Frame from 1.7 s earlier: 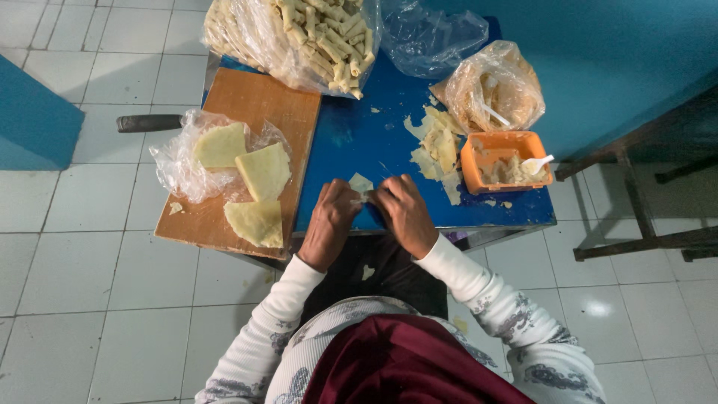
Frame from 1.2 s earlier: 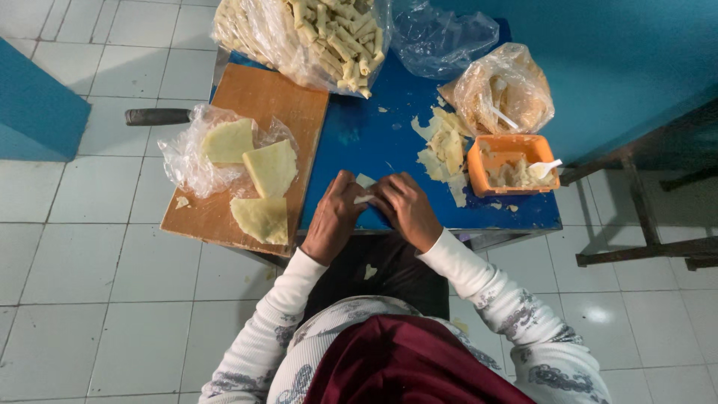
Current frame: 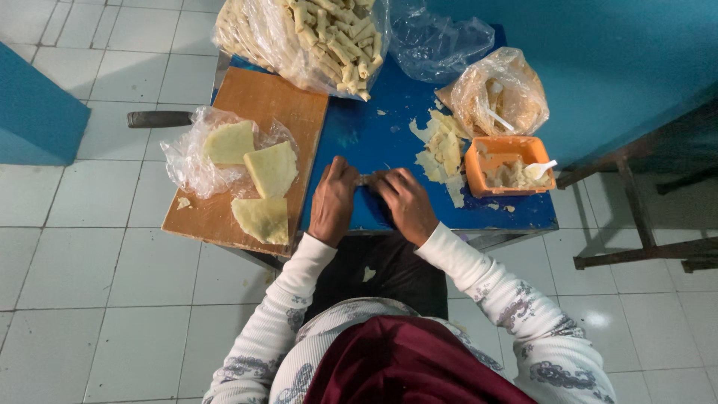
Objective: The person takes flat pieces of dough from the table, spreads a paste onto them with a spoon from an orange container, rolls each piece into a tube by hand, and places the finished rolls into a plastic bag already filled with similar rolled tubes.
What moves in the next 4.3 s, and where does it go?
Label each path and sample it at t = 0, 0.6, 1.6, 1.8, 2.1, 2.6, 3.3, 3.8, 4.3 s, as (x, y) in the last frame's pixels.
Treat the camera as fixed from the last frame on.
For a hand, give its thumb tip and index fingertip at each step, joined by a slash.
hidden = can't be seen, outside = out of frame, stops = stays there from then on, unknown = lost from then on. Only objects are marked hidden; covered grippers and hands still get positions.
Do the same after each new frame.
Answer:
thin dough wrapper: (363, 180) (353, 107) hidden hidden hidden hidden hidden hidden hidden
thin dough wrapper: (263, 219) (265, 219) (366, 182) (372, 186) (372, 187) (381, 180) (362, 179) (348, 191) (367, 189)
thin dough wrapper: hidden hidden hidden hidden hidden hidden (400, 167) (388, 159) (385, 162)
left hand: (356, 178)/(354, 180) (260, 219)/(232, 208) (361, 184)/(357, 178) (363, 186)/(359, 180) (365, 186)/(365, 183) (360, 182)/(366, 185) (336, 179)/(339, 183) (338, 190)/(335, 194) (358, 191)/(362, 194)
right hand: (382, 190)/(367, 173) (363, 106)/(363, 97) (371, 188)/(374, 180) (374, 186)/(377, 182) (379, 183)/(376, 184) (391, 174)/(390, 173) (429, 157)/(422, 154) (382, 171)/(382, 160) (372, 199)/(378, 188)

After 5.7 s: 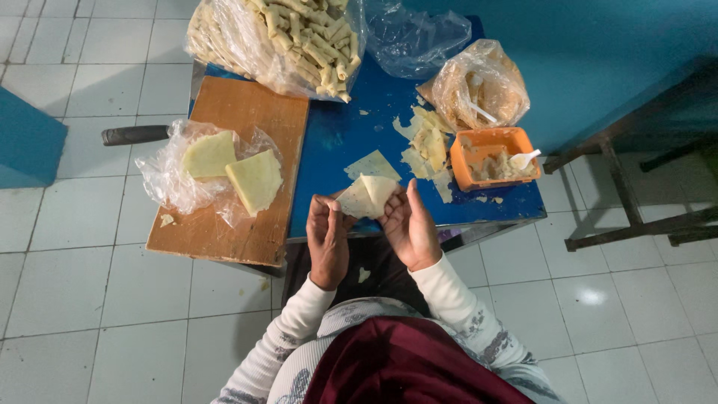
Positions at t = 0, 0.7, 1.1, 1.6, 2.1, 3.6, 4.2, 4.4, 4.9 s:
thin dough wrapper: (361, 198) (328, 203) (346, 200) (375, 177) stops
thin dough wrapper: (379, 192) (370, 170) (374, 170) hidden hidden hidden hidden hidden hidden
left hand: (334, 200)/(339, 206) (300, 206)/(305, 212) (340, 199)/(320, 195) (364, 181)/(353, 156) (387, 209)/(389, 187) (374, 210)/(366, 179) (378, 203)/(366, 184) (374, 198)/(367, 181) (362, 195)/(350, 184)
right hand: (405, 189)/(388, 184) (377, 171)/(375, 164) (373, 192)/(372, 178) (383, 177)/(394, 161) (456, 183)/(459, 155) (407, 176)/(381, 156) (412, 154)/(386, 134) (474, 109)/(468, 105) (499, 107)/(500, 105)

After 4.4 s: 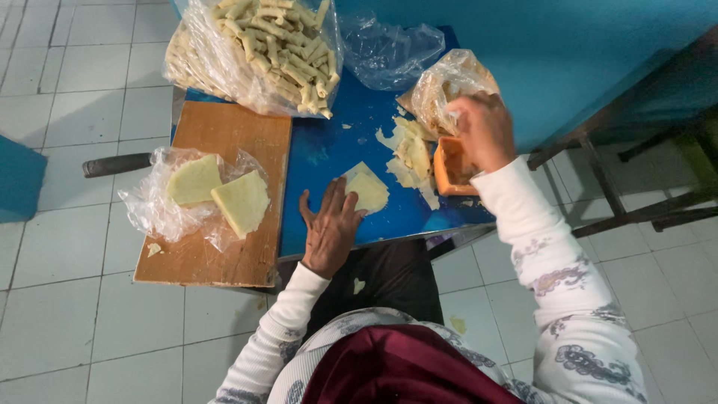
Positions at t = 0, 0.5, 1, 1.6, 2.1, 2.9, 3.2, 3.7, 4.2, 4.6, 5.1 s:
white plastic spoon: (462, 116) (467, 111) (467, 122) (415, 172) (383, 194) (474, 111) (466, 121) stops
left hand: (362, 211)/(353, 196) (350, 210)/(337, 200) (348, 211)/(345, 204) (349, 210)/(335, 186) (351, 207)/(337, 181) (358, 211)/(352, 186) (354, 206)/(349, 184) (358, 207)/(358, 193) (355, 191)/(356, 187) (361, 198)/(356, 194) (357, 186)/(354, 186)
right hand: (452, 118)/(446, 114) (476, 115)/(477, 112) (473, 121)/(469, 120) (440, 179)/(435, 173) (411, 196)/(403, 191) (489, 120)/(483, 112) (421, 185)/(417, 175) (373, 210)/(375, 194) (370, 193)/(373, 186) (370, 198)/(369, 191) (366, 193)/(367, 184)

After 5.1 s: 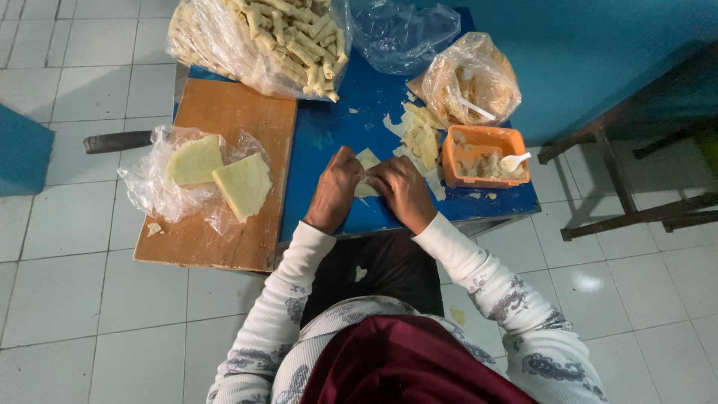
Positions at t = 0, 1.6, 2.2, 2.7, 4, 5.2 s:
white plastic spoon: (477, 109) hidden (476, 96) hidden (460, 126) (471, 105)
left hand: (361, 173)/(358, 173) (351, 183)/(340, 177) (359, 183)/(356, 170) (353, 188)/(349, 166) (368, 200)/(355, 169) (368, 203)/(359, 176)
right hand: (370, 180)/(371, 171) outside (481, 100)/(481, 95) (476, 75)/(474, 75) (480, 145)/(474, 132) (384, 191)/(375, 178)

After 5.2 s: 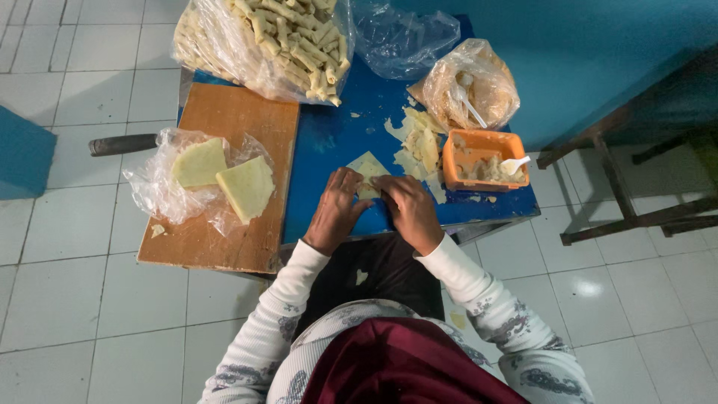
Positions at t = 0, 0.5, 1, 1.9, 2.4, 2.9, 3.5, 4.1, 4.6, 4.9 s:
thin dough wrapper: (369, 180) (368, 173) (368, 174) (366, 173) (360, 162) (358, 158) hidden hidden hidden hidden
thin dough wrapper: hidden hidden hidden hidden (365, 175) (365, 175) (365, 175) (365, 187) (363, 190) (358, 193)
white plastic spoon: (471, 108) (471, 108) (471, 108) (471, 108) (471, 108) (471, 108) (476, 102) (480, 96) (496, 105) (400, 166)
left hand: (370, 205)/(361, 178) (363, 177)/(359, 178) (364, 187)/(365, 179) (361, 179)/(358, 174) (351, 186)/(359, 164) (348, 178)/(350, 159) (356, 167)/(354, 166) (345, 186)/(333, 163) (342, 192)/(326, 164) (337, 193)/(320, 167)
right hand: (386, 193)/(377, 180) (379, 173)/(379, 166) (373, 184)/(374, 176) (376, 180)/(369, 171) (381, 175)/(367, 160) (376, 161)/(368, 151) (424, 10)/(416, 7) (482, 95)/(480, 99) (506, 111)/(500, 109) (423, 169)/(415, 165)

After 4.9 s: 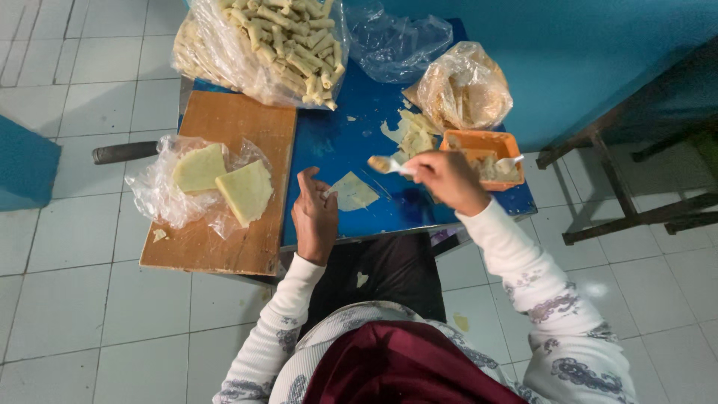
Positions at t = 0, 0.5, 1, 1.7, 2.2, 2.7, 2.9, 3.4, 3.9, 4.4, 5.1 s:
thin dough wrapper: (352, 193) (347, 193) (351, 192) (354, 190) (353, 192) (346, 197) (349, 194) (344, 201) (343, 197) (344, 195) (341, 183)
white plastic spoon: (393, 166) (359, 188) (368, 183) (462, 122) stops
left hand: (333, 194)/(316, 169) (332, 190)/(317, 167) (337, 191)/(322, 166) (345, 200)/(343, 189) (351, 208)/(349, 194) (353, 216)/(347, 196) (348, 199)/(347, 192) (346, 204)/(345, 197) (339, 191)/(337, 189) (343, 194)/(341, 186) (335, 180)/(340, 172)
right hand: (417, 169)/(409, 166) (386, 189)/(375, 184) (389, 182)/(383, 179) (434, 140)/(427, 135) (372, 198)/(375, 190) (366, 205)/(360, 195) (360, 192)/(363, 189) (352, 198)/(354, 191) (353, 193)/(353, 187) (355, 191)/(352, 183) (363, 182)/(355, 172)

